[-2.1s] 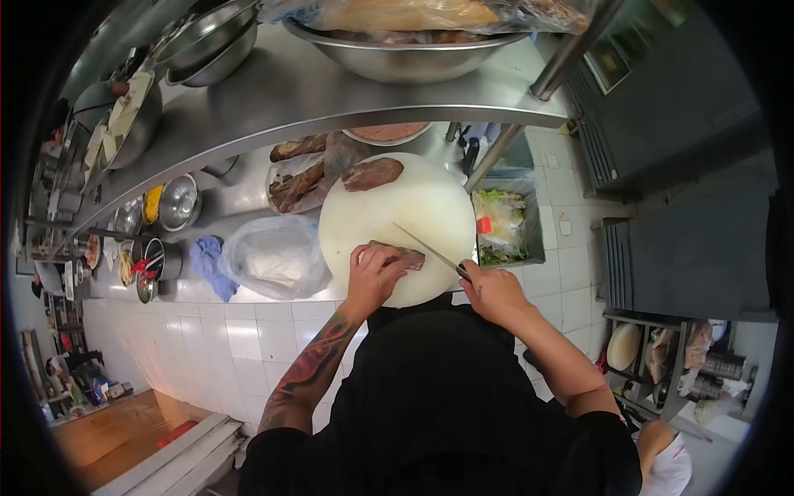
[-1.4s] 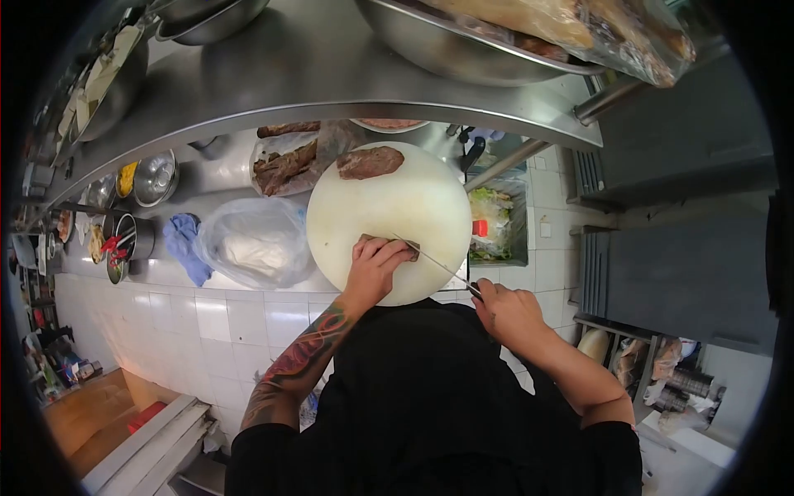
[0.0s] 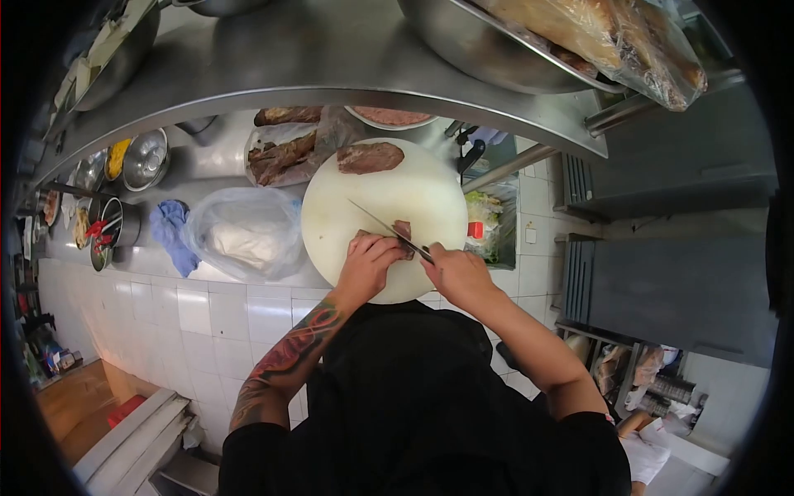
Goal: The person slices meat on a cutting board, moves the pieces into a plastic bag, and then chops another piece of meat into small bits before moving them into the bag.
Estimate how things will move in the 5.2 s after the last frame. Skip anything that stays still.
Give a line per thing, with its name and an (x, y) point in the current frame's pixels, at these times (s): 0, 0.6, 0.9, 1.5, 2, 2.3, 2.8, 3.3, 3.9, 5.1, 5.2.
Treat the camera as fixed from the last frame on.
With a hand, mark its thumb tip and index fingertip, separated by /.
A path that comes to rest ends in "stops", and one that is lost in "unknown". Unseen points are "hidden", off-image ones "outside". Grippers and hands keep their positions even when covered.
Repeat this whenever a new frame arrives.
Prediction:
chef's knife with black handle: (399, 237) (412, 249) (394, 236) (431, 268) (427, 268) (391, 239) (415, 262) (384, 237) (397, 249) (405, 256) (394, 249)
left hand: (387, 259)/(403, 251) (387, 257)/(397, 250) (390, 257)/(398, 250) (379, 256)/(393, 251) (380, 258)/(390, 252) (379, 259)/(389, 252) (376, 259)/(384, 248) (376, 261)/(383, 250) stops
right hand: (424, 258)/(440, 257) (441, 274)/(455, 270) (418, 260)/(432, 255) (455, 296)/(471, 293) (450, 293)/(466, 290) (414, 266)/(429, 262) (438, 286)/(455, 285) (410, 263)/(425, 258) (421, 274)/(437, 273) (425, 273)/(441, 274) (409, 270)/(424, 270)

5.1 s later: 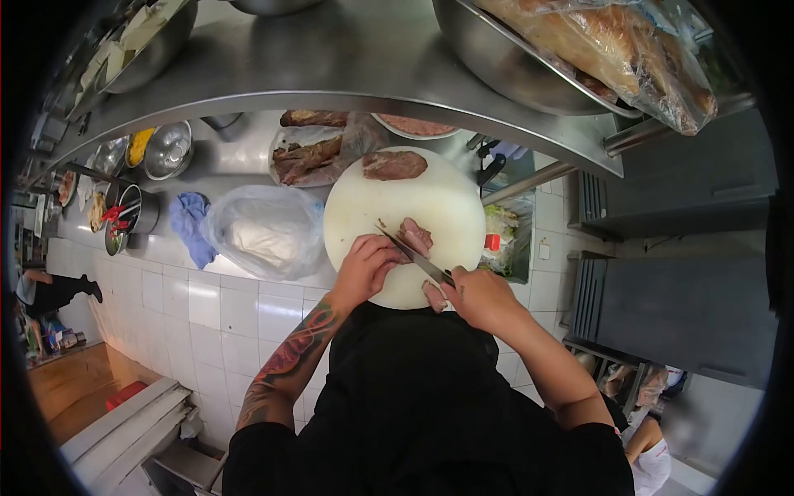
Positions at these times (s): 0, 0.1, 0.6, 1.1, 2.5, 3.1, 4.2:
chef's knife with black handle: (424, 263) (414, 256) (441, 223) (472, 230) (399, 247) (423, 267) (416, 266)
left hand: (390, 263)/(397, 253) (390, 265)/(398, 256) (428, 298)/(443, 285) (430, 262)/(434, 255) (388, 262)/(393, 255) (385, 261)/(390, 252) (384, 261)/(386, 252)
right hand: (443, 280)/(458, 282) (427, 277)/(441, 278) (458, 250)/(472, 257) (487, 259)/(491, 262) (422, 273)/(435, 268) (449, 294)/(463, 289) (440, 288)/(454, 281)

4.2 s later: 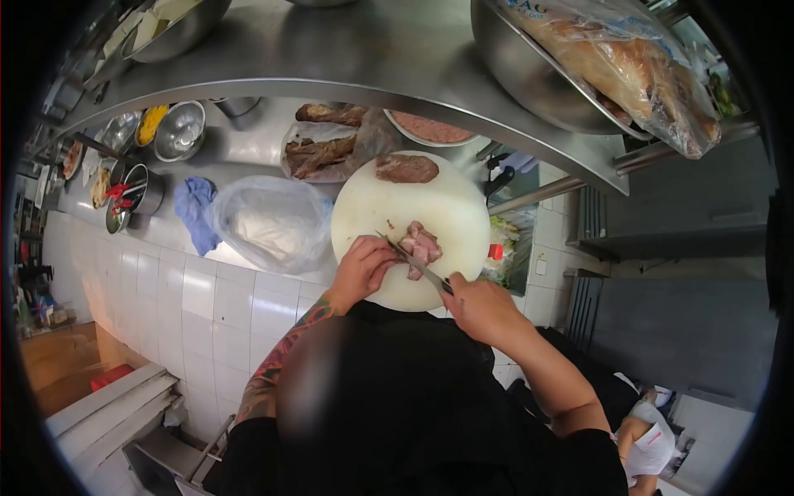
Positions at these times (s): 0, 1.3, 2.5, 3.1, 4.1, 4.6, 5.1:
chef's knife with black handle: (423, 269) (483, 242) (427, 277) (412, 258) (399, 245) (404, 260) (395, 251)
left hand: (390, 262)/(393, 253) (418, 253)/(432, 242) (384, 262)/(390, 256) stops
right hand: (445, 292)/(459, 286) (501, 275)/(506, 272) (449, 304)/(463, 299) (435, 282)/(443, 268) (415, 260)/(424, 247) (425, 284)/(438, 281) (411, 270)/(419, 258)

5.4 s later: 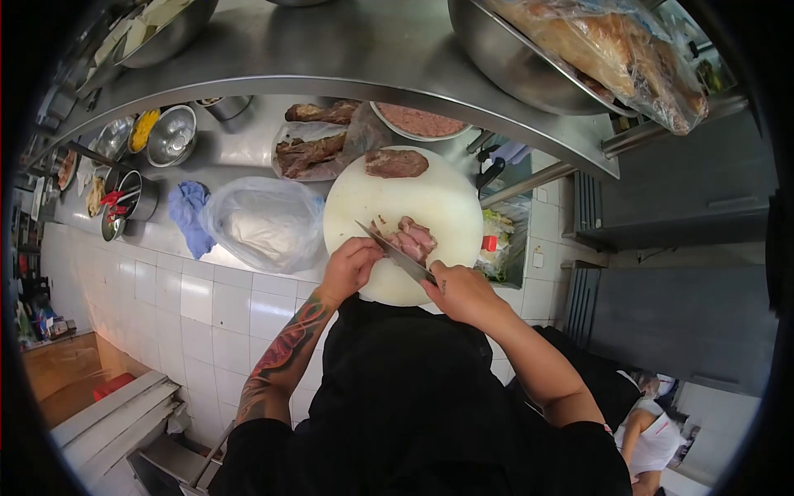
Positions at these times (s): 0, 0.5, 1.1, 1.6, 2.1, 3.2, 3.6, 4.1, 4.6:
chef's knife with black handle: (404, 260) (405, 261) (401, 249) (462, 235) (462, 249) (465, 251) stops
brown cooked meat chunk: (375, 250) (376, 250) (377, 247) (379, 245) (378, 245) (389, 256) (364, 207) (366, 200) (370, 204)
left hand: (372, 256)/(378, 253) (372, 255)/(378, 251) (372, 255)/(376, 254) (380, 255)/(377, 239) (376, 251)/(380, 232) (383, 265)/(395, 250) (369, 213)/(362, 199) (355, 205)/(372, 186) (366, 208)/(388, 194)
right hand: (425, 281)/(437, 271) (423, 280)/(436, 272) (420, 276)/(430, 262) (468, 268)/(472, 243) (466, 278)/(470, 256) (467, 278)/(472, 258) stops

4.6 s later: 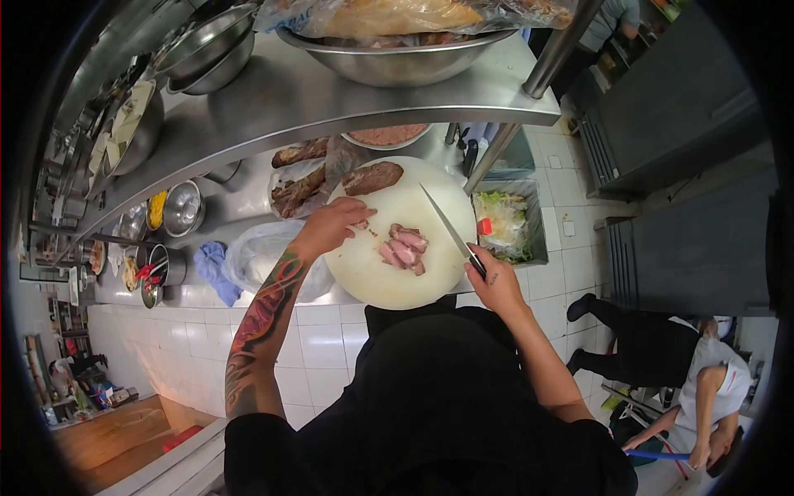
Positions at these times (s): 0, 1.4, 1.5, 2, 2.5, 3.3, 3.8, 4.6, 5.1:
small stack of pink meat slices: (391, 255) (396, 256) (396, 258) (412, 262) (407, 271) (338, 237) stops
left hand: (354, 226)/(368, 208) (390, 263)/(395, 252) (387, 264)/(390, 253) (409, 259)/(422, 251) (399, 271)/(410, 261) (336, 246)/(336, 226) (399, 258)/(402, 243) (399, 247)/(408, 229) (404, 252)/(409, 235)

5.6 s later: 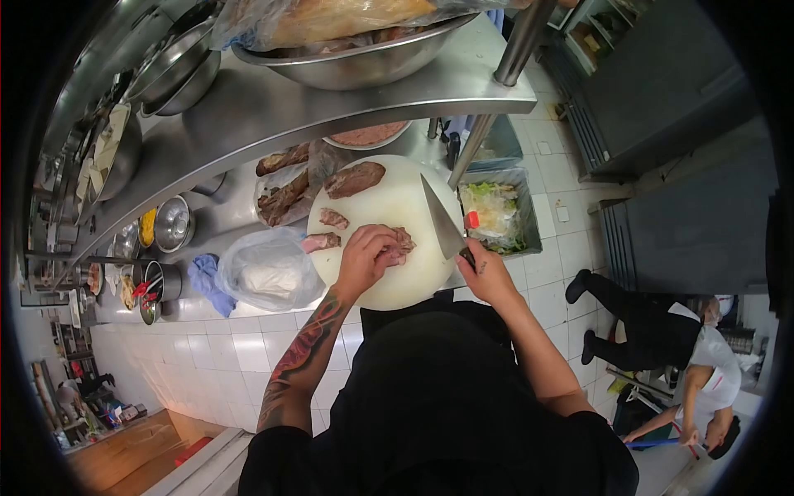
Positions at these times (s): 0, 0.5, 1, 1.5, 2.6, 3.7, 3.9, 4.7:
small stack of pink meat slices: (395, 246) (327, 268) stops
small stack of pink meat slices: hidden (388, 255) (389, 256) (388, 258) (389, 259) (382, 287) stops
left hand: (394, 249)/(396, 235) (325, 260)/(321, 252) (380, 258)/(390, 247) (381, 239)/(388, 224) (393, 268)/(394, 252) (404, 257)/(411, 243) (413, 255)/(422, 236) (403, 253)/(415, 234)

